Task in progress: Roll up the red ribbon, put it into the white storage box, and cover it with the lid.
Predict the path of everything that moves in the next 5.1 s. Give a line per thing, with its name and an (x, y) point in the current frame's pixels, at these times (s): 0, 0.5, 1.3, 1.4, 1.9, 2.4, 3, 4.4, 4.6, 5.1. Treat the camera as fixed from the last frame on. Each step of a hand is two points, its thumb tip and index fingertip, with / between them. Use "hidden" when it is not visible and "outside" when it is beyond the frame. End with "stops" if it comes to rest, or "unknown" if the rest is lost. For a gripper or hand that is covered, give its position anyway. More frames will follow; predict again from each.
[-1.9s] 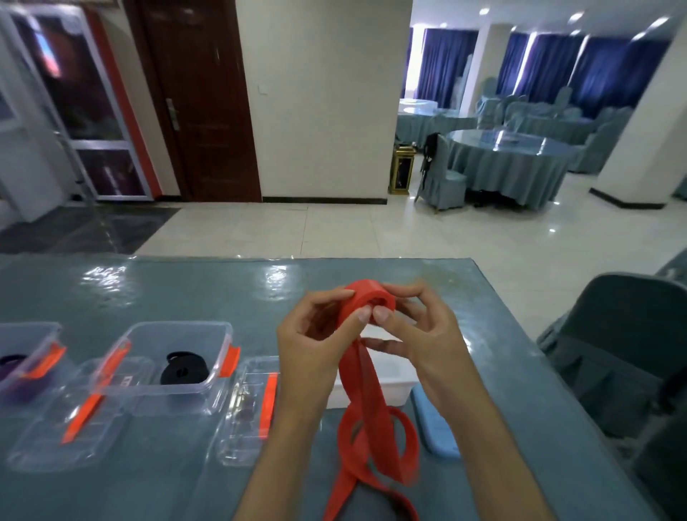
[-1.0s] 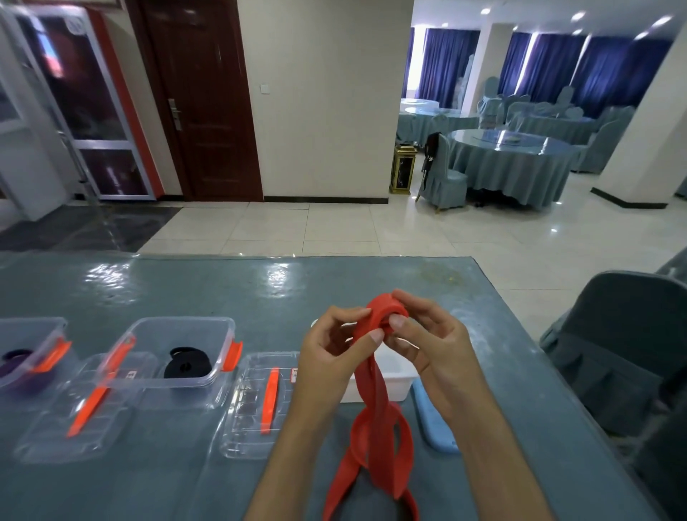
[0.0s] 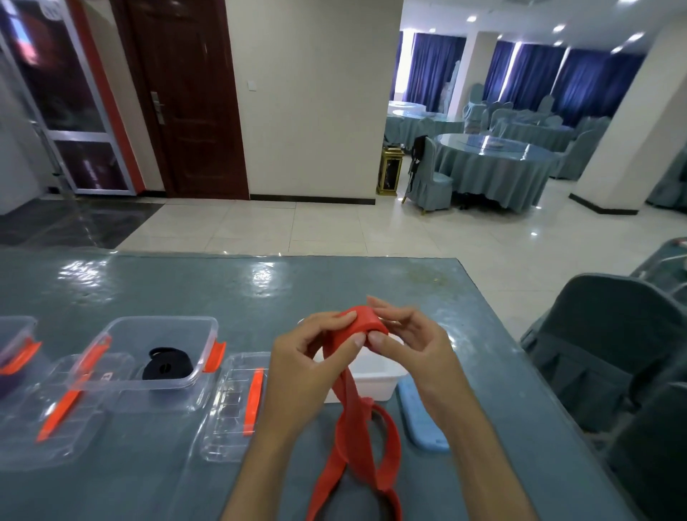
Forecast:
red ribbon: (356, 327) (372, 315) (362, 323) (366, 321) (357, 317) (373, 288) (359, 276) (362, 262) (351, 262) (368, 261)
left hand: (357, 339)/(354, 315) (365, 325)/(359, 303) (367, 336)/(364, 305) (369, 338)/(362, 300) (351, 321)/(355, 291) (359, 296)/(353, 271) (348, 275)/(342, 251) (345, 269)/(338, 246) (339, 247)/(322, 218) (354, 256)/(341, 236)
right hand: (373, 337)/(376, 317) (379, 338)/(387, 295) (374, 314)/(390, 320) (378, 312)/(390, 309) (370, 324)/(383, 314) (382, 290)/(394, 265) (371, 286)/(376, 272) (382, 251)/(389, 237) (369, 260)/(380, 262) (382, 259)/(396, 253)

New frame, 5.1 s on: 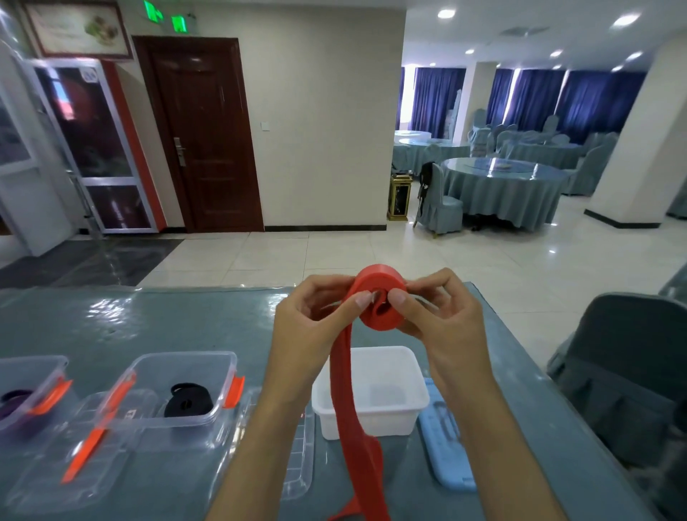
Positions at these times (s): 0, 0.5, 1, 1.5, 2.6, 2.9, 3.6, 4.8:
red ribbon: (379, 298) (378, 310) (381, 301) (359, 324) (353, 351) (353, 351) (362, 372) (371, 397)
left hand: (366, 295)/(352, 274) (366, 316)/(350, 285) (364, 304)/(357, 277) (345, 315)/(334, 299) (341, 349)/(331, 329) (340, 361)/(330, 334) (346, 376)/(340, 354) (359, 398)/(349, 372)
right hand: (393, 295)/(406, 288) (390, 310)/(406, 296) (399, 299)/(408, 298) (377, 328)/(395, 321) (370, 355)/(383, 348) (370, 350)/(379, 336) (377, 369)/(387, 348) (388, 400)/(387, 361)

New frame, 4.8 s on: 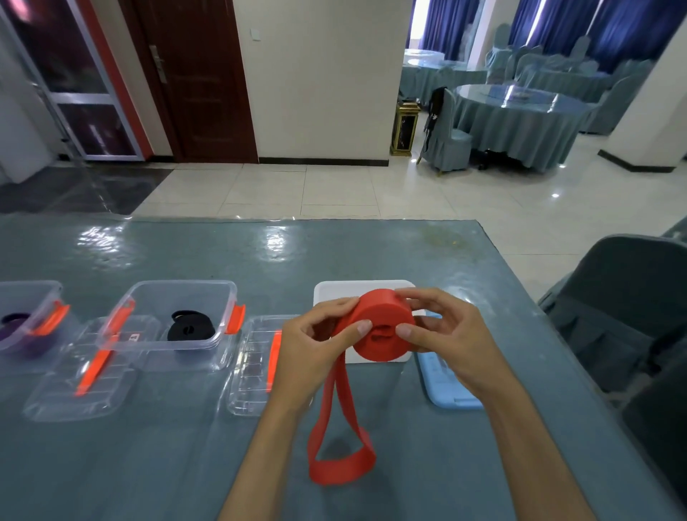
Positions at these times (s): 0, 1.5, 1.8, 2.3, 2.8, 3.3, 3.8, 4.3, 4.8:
red ribbon: (380, 324) (376, 315) (372, 325) (388, 322) (391, 310) (377, 298) (380, 308) (379, 328) (391, 328)
left hand: (368, 325)/(358, 300) (358, 315)/(354, 293) (356, 325)/(344, 296) (373, 322)/(362, 300) (368, 319)/(367, 286) (356, 312)/(346, 272) (362, 321)/(350, 280) (367, 332)/(352, 300) (371, 334)/(366, 297)
right hand: (399, 327)/(399, 288) (394, 310)/(400, 283) (392, 317)/(397, 303) (410, 322)/(413, 282) (407, 320)/(423, 281) (388, 308)/(411, 281) (402, 310)/(416, 294) (403, 323)/(405, 296) (409, 328)/(409, 295)

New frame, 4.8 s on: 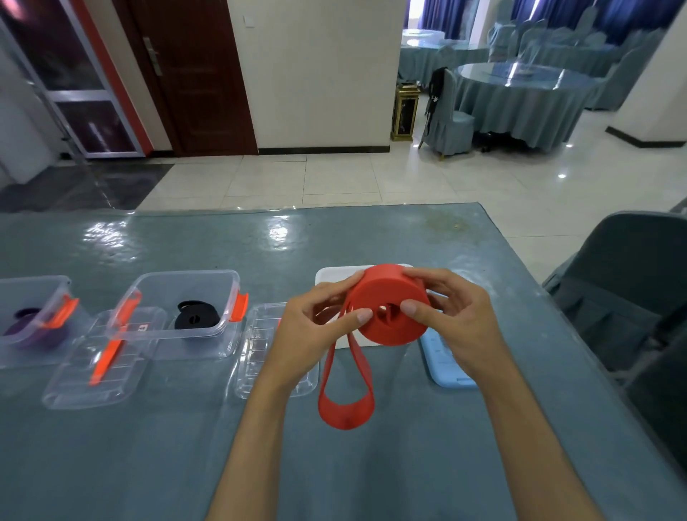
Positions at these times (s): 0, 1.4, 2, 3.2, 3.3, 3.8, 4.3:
red ribbon: (386, 306) (386, 308) (375, 324) (381, 334) (382, 330) (381, 315) (376, 283)
left hand: (367, 312)/(361, 277) (362, 319)/(355, 285) (353, 319)/(348, 298) (352, 321)/(335, 306) (351, 317)/(332, 310) (347, 312)/(337, 314) (356, 278)/(343, 273)
right hand: (403, 305)/(404, 273) (404, 298)/(405, 274) (394, 324)/(399, 294) (394, 333)/(408, 306) (397, 329)/(409, 303) (397, 317)/(409, 301) (387, 293)/(396, 277)

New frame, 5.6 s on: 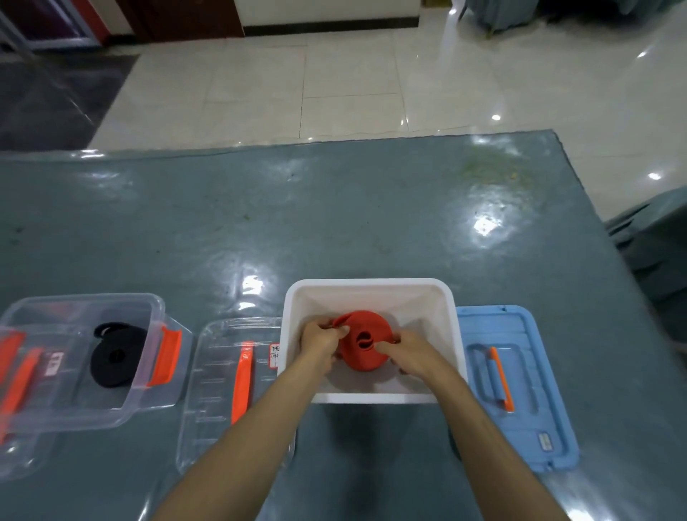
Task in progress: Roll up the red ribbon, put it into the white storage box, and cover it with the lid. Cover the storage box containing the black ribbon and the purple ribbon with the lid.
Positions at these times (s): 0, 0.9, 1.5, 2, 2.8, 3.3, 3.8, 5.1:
blue lid with orange handle: (509, 384) (509, 384) (533, 341) (374, 332) (381, 341) (391, 335) stops
left hand: (348, 331)/(340, 324) (329, 430)/(305, 378) (334, 421)/(306, 375) (284, 369)/(289, 356) (306, 385)/(293, 357) (286, 455)/(279, 425) outside/(165, 511) (68, 484)/(47, 419)
right hand: (375, 345)/(378, 350) (511, 404)/(518, 391) (555, 357)/(549, 373) (393, 336)/(388, 333) (472, 366)/(461, 379) (443, 432)/(430, 409) (300, 496)/(291, 485) (222, 419)/(228, 428)

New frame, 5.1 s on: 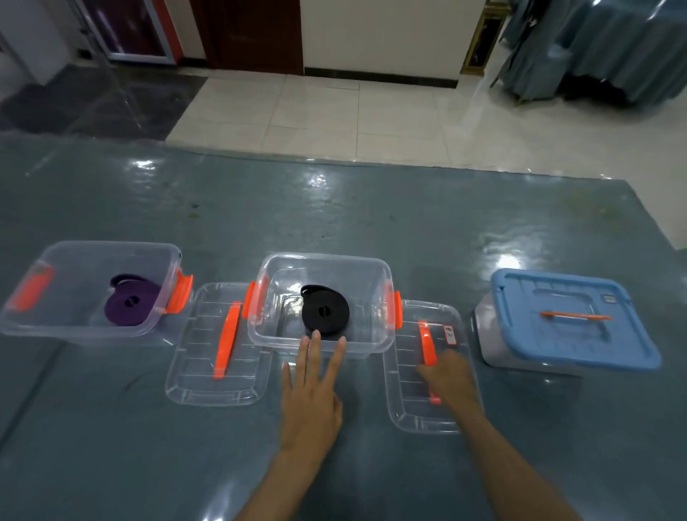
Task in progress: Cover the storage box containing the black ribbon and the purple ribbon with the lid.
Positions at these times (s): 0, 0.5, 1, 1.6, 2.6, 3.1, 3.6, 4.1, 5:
clear lid with orange handle: (429, 364) (439, 378) (337, 305) (327, 300) stops
clear lid with orange handle: (225, 342) (225, 342) (225, 342) (225, 342) (225, 342) (225, 342) (225, 342) (225, 342) (189, 407)
left hand: (327, 401)/(336, 340) (326, 397)/(336, 340) (268, 295)/(265, 285) (262, 306)/(251, 289) (247, 373)/(249, 364) (145, 468)/(153, 441) (54, 396)/(73, 353) (57, 392)/(59, 323) (72, 376)/(65, 322)
right hand: (424, 369)/(432, 376) (436, 395)/(445, 391) (346, 317)/(348, 299) (386, 305)/(407, 279) (378, 372)/(371, 358) (277, 455)/(275, 455) (198, 394)/(202, 374) (211, 345)/(219, 347) (180, 416)/(184, 431)

